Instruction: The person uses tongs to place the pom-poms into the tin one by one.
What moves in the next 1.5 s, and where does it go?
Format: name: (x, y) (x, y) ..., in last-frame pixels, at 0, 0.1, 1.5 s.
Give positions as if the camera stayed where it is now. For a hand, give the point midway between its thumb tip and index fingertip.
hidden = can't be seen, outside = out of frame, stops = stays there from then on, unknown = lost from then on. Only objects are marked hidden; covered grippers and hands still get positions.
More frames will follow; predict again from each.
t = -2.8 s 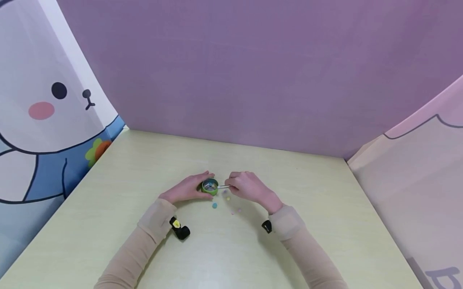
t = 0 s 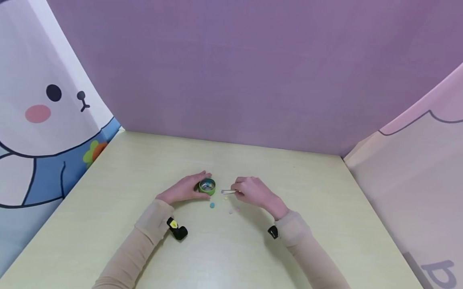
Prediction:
small metal tongs: (229, 192) (232, 194) (243, 208)
right hand: (234, 193) (236, 194) (248, 209)

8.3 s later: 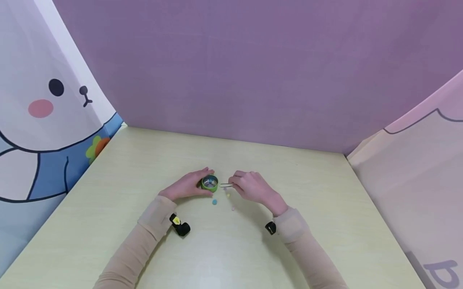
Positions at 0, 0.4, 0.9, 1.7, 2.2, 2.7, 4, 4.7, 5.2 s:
small metal tongs: (226, 185) (231, 191) (233, 195) (233, 195) (234, 194) (233, 194) (234, 193) (231, 189) (228, 186)
yellow pom-pom: (228, 195) (228, 195) (228, 195) (228, 195) (228, 195) (228, 195) (229, 194) (226, 190) (222, 187)
right hand: (230, 185) (235, 190) (237, 195) (237, 195) (237, 194) (236, 194) (236, 192) (234, 188) (230, 185)

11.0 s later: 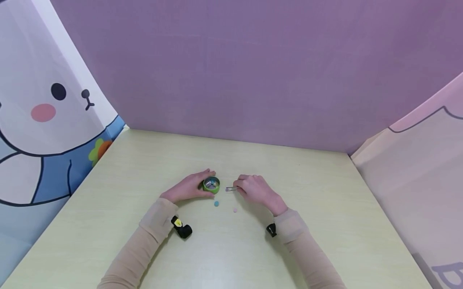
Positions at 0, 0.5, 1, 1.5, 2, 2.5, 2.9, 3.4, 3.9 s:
small metal tongs: (232, 189) (232, 189) (232, 189) (232, 188) (231, 185) (229, 183) (225, 183) (220, 183) (219, 183)
purple pom-pom: (227, 189) (227, 190) (227, 190) (227, 189) (226, 186) (224, 184) (219, 184) (214, 184) (212, 184)
right hand: (235, 189) (235, 188) (235, 189) (234, 187) (233, 185) (231, 182) (227, 182) (222, 182) (220, 182)

